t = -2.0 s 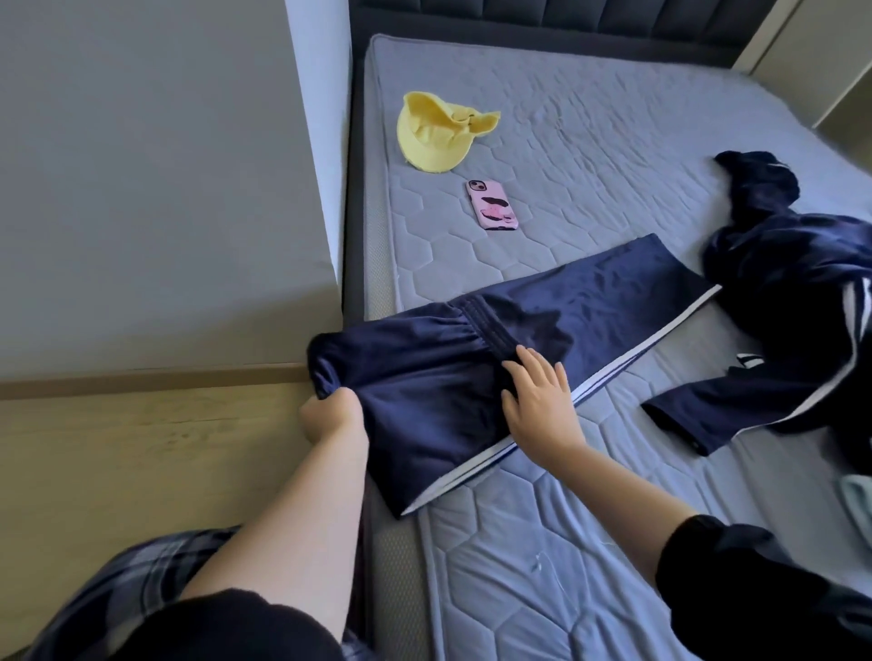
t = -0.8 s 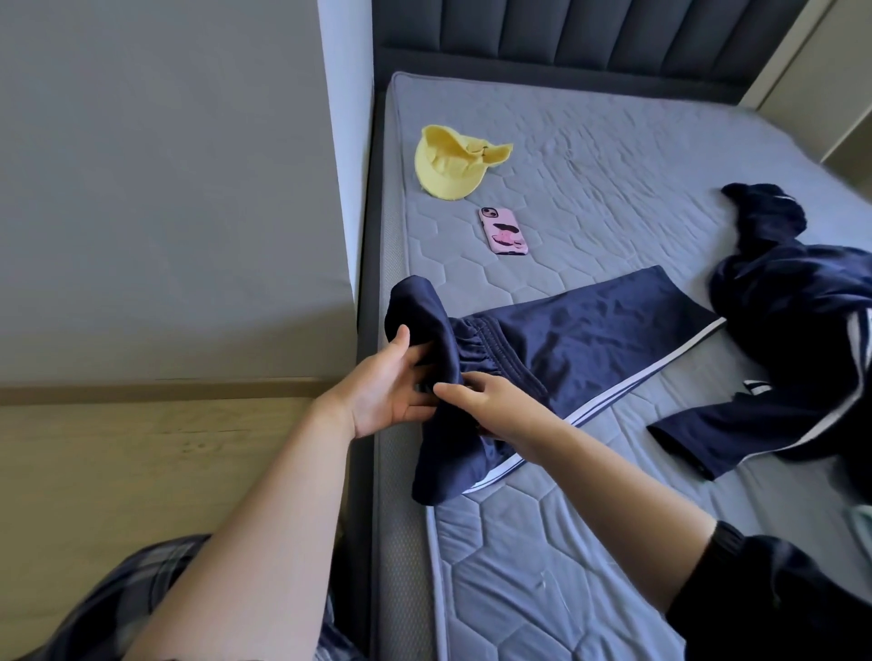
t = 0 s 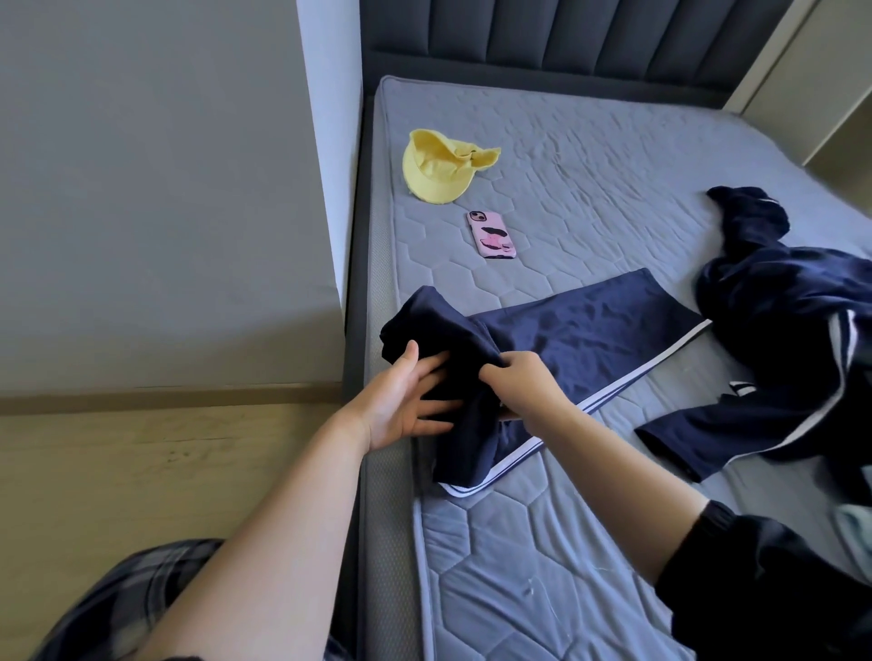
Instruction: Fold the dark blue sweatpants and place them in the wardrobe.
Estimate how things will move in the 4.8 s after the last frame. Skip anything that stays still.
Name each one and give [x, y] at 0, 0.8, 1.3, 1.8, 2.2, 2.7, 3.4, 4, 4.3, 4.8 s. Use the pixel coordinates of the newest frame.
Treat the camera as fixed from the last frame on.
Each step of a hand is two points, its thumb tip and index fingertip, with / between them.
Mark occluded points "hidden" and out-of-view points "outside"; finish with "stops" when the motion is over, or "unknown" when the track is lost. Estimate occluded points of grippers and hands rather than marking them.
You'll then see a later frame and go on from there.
dark blue sweatpants with white stripes: [525, 348] [561, 350] [558, 348] [488, 371] [414, 390] [511, 373] [496, 415] [481, 437] [480, 438] [476, 447]
left hand: [414, 339]/[453, 349] [477, 391]/[474, 379] [443, 390]/[448, 388] [377, 357]/[392, 361] [324, 354]/[361, 357] [433, 378]/[428, 372] [452, 412]/[438, 410] [417, 377]/[417, 358] [414, 359]/[415, 372] [399, 378]/[390, 387]
right hand: [485, 374]/[479, 381] [586, 317]/[592, 306] [511, 423]/[534, 363] [451, 444]/[443, 392] [423, 441]/[396, 411] [591, 372]/[574, 356] [542, 407]/[540, 435] [547, 378]/[542, 371] [555, 361]/[550, 370] [551, 383]/[552, 379]

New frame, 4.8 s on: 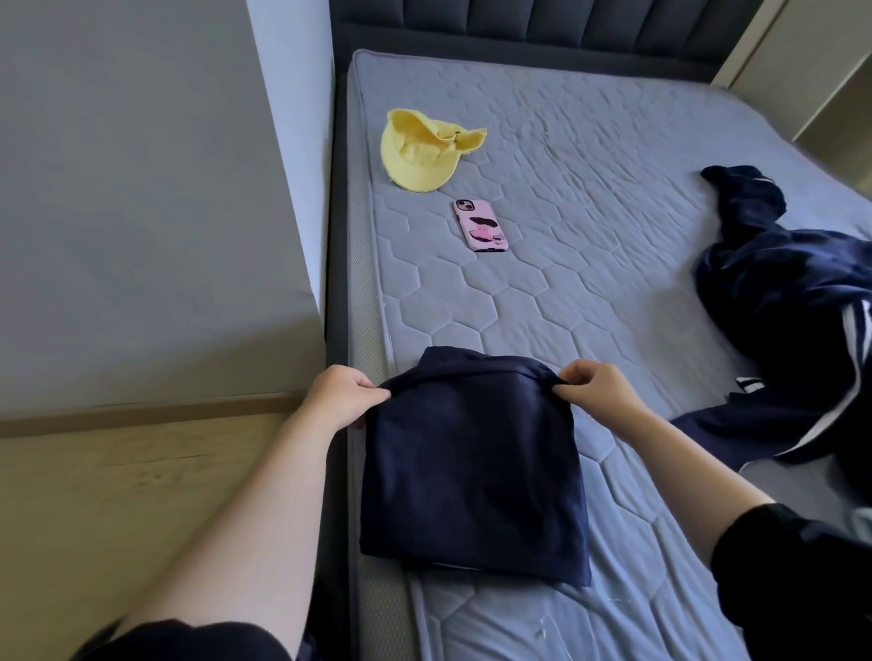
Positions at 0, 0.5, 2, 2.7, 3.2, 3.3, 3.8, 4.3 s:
dark blue sweatpants with white stripes: [474, 466] [479, 469] [525, 286] [481, 397] [485, 402] [482, 400] [495, 385] [521, 403]
left hand: [386, 393]/[377, 404] [380, 360]/[394, 364] [437, 337]/[443, 291] [430, 456]/[431, 446] [433, 425]/[426, 435] [426, 423]/[421, 395] [443, 423]/[430, 378] [448, 413]/[429, 375]
right hand: [552, 391]/[554, 387] [573, 371]/[571, 375] [593, 312]/[583, 296] [542, 457]/[541, 447] [536, 386]/[554, 399] [532, 387]/[556, 393] [545, 331]/[544, 312] [613, 378]/[612, 388]

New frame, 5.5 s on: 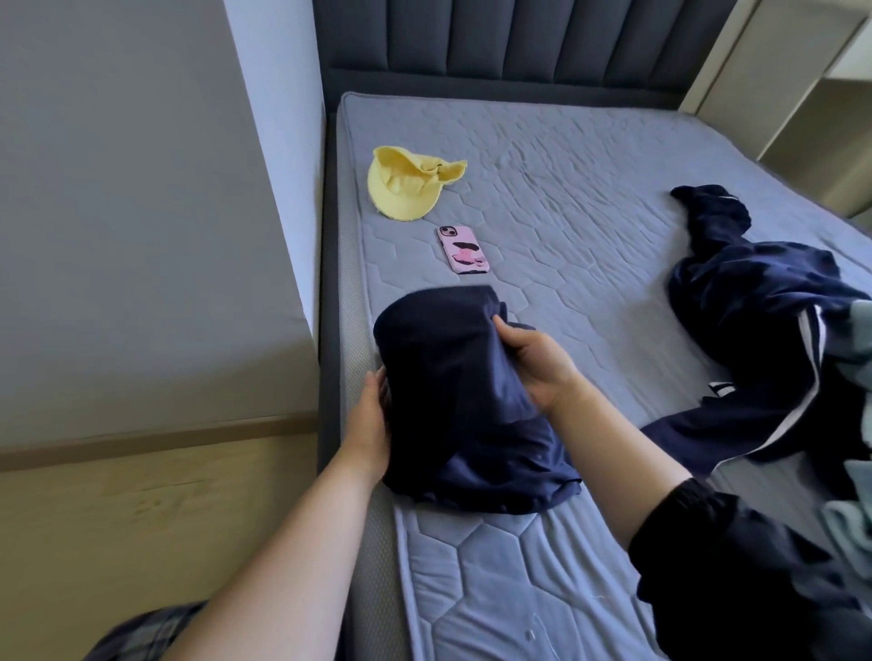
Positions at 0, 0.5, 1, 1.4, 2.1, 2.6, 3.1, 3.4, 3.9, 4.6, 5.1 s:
dark blue sweatpants with white stripes: [463, 402] [420, 424] [441, 395] [434, 409] [483, 406] [489, 415] [490, 416] [492, 413] [489, 414] [259, 418] outside
left hand: [375, 372]/[402, 361] [291, 381]/[335, 384] [353, 416]/[340, 412] [323, 394]/[323, 391] [479, 463]/[488, 416] [478, 507]/[493, 433] [475, 508]/[496, 439] [493, 490]/[500, 440] [486, 453]/[482, 412] [190, 400]/[170, 265] outside
right hand: [485, 319]/[464, 322] [331, 324]/[318, 336] [401, 418]/[416, 394] [448, 394]/[453, 363] [511, 371]/[523, 396] [496, 364]/[496, 349] [512, 358]/[523, 368] [528, 355]/[532, 356] [508, 405]/[515, 423] [256, 382]/[259, 364] outside

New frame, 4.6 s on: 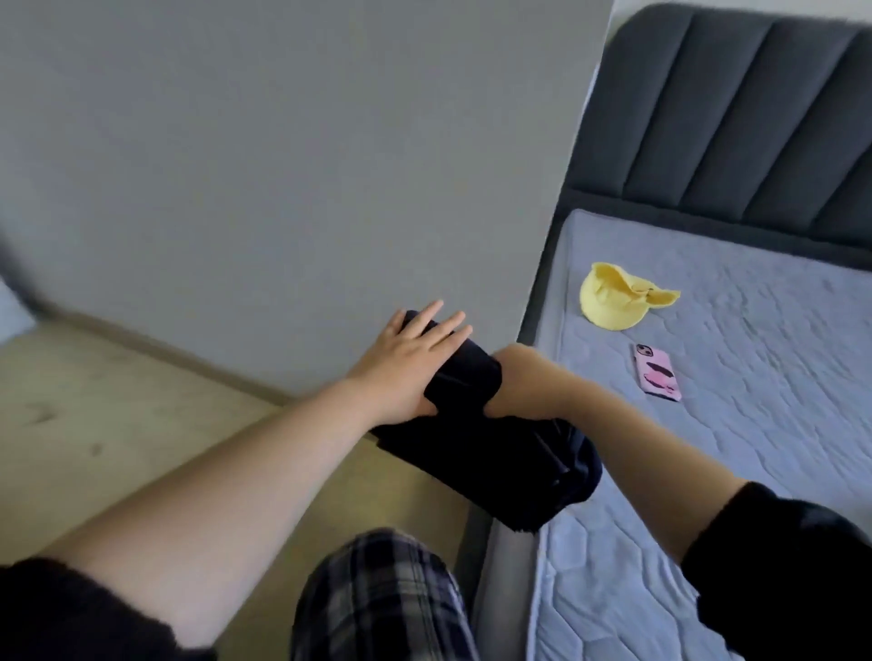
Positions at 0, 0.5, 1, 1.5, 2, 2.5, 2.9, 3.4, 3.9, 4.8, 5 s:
dark blue sweatpants with white stripes: [484, 436] [187, 266] outside hidden hidden hidden hidden hidden hidden hidden hidden
left hand: [444, 405]/[471, 321] [145, 243]/[139, 231] outside unknown
right hand: [491, 412]/[501, 401] [191, 242]/[192, 237] outside unknown

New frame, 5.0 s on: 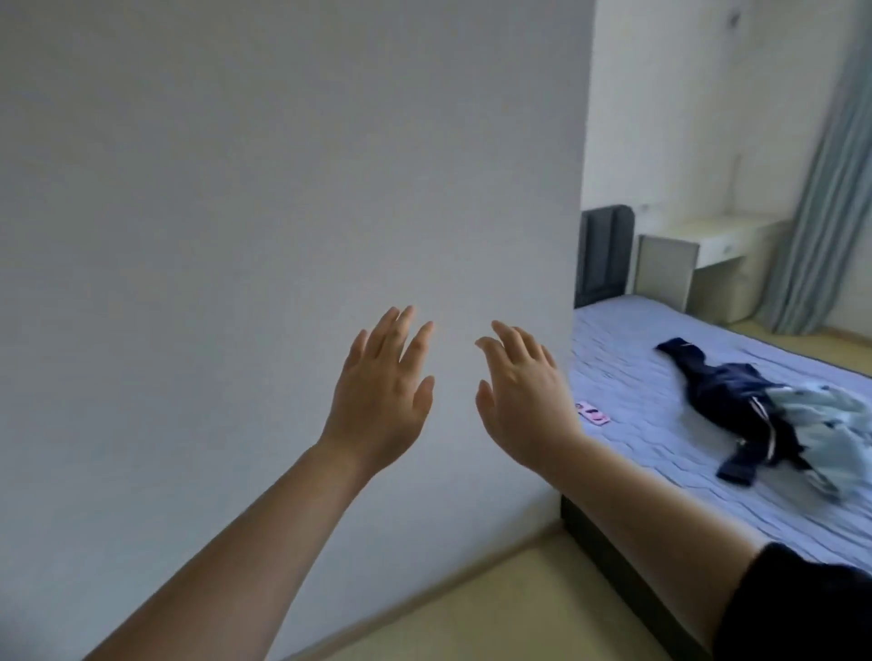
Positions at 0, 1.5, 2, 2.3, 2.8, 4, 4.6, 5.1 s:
dark blue sweatpants with white stripes: [760, 439] [760, 439] [760, 439] [772, 444] [762, 453] [760, 467] [706, 466] [699, 478]
left hand: [422, 372]/[418, 326] [667, 391]/[656, 378] [683, 488]/[665, 475] [695, 501]/[674, 488] [685, 497]/[685, 491] [700, 495]/[673, 484] [667, 452]/[658, 449] [674, 489]/[649, 472]
right hand: [476, 379]/[474, 341] [708, 404]/[711, 396] [722, 480]/[728, 464] [751, 484]/[747, 483] [720, 482]/[724, 465] [741, 488]/[736, 487] [659, 416]/[663, 423] [711, 492]/[685, 475]

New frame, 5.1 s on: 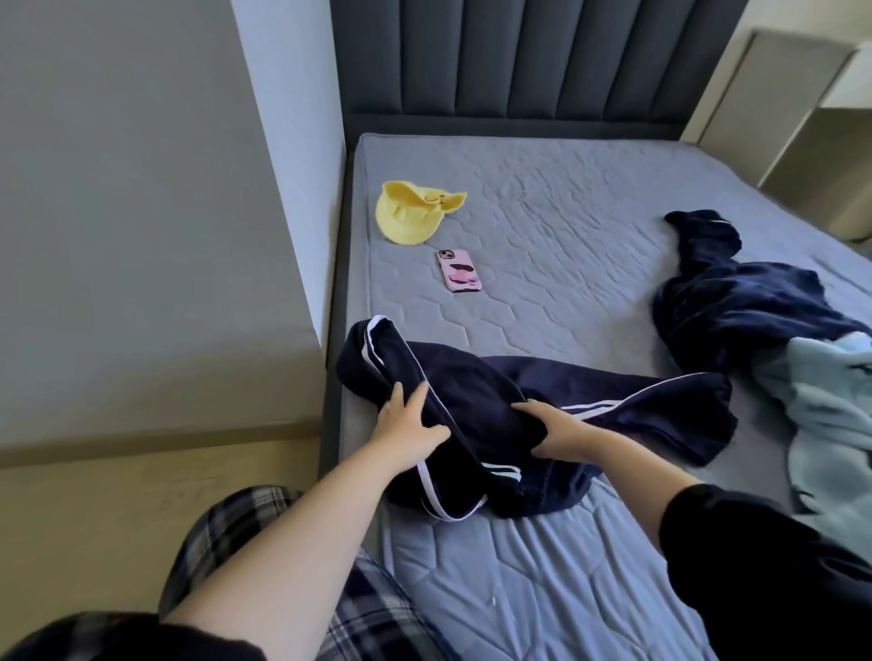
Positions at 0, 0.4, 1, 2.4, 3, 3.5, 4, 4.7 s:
dark blue sweatpants with white stripes: [504, 423] [517, 427] [501, 391] hidden hidden hidden hidden hidden
left hand: [443, 426]/[423, 377] [500, 493]/[497, 407] [537, 346]/[524, 270] unknown
right hand: [536, 454]/[514, 407] [537, 420]/[546, 417] [519, 287]/[508, 285] unknown

